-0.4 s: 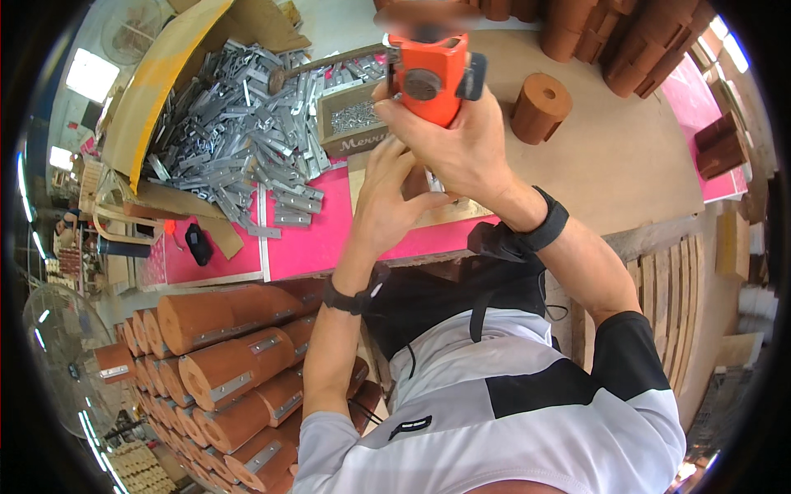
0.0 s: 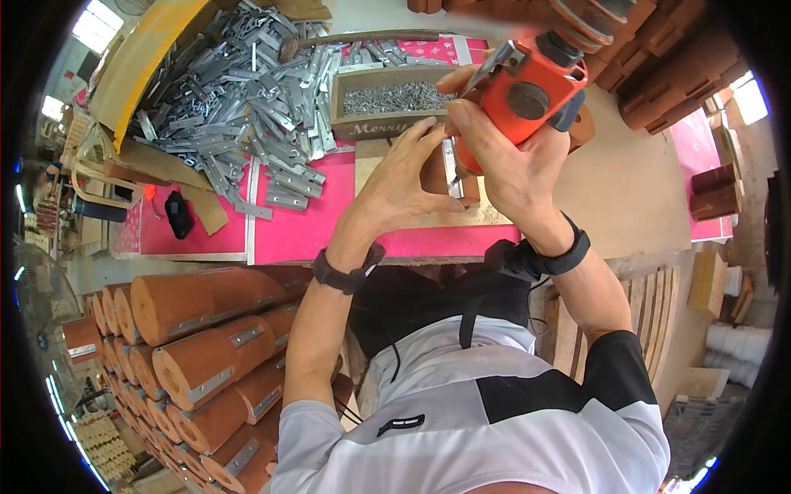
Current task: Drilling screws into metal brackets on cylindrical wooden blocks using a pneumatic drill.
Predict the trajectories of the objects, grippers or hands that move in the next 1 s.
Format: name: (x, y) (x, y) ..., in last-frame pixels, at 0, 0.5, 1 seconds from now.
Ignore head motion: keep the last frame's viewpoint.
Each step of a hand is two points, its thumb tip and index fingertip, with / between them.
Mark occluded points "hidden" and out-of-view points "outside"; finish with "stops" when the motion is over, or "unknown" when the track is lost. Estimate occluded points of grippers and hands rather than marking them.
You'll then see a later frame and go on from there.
orange pneumatic drill: (519, 99) (513, 107) (563, 105)
left hand: (464, 209)/(448, 128) (461, 210)/(442, 127) (461, 206)/(466, 136)
right hand: (454, 106)/(465, 75) (453, 108)/(469, 82) (510, 105)/(526, 77)

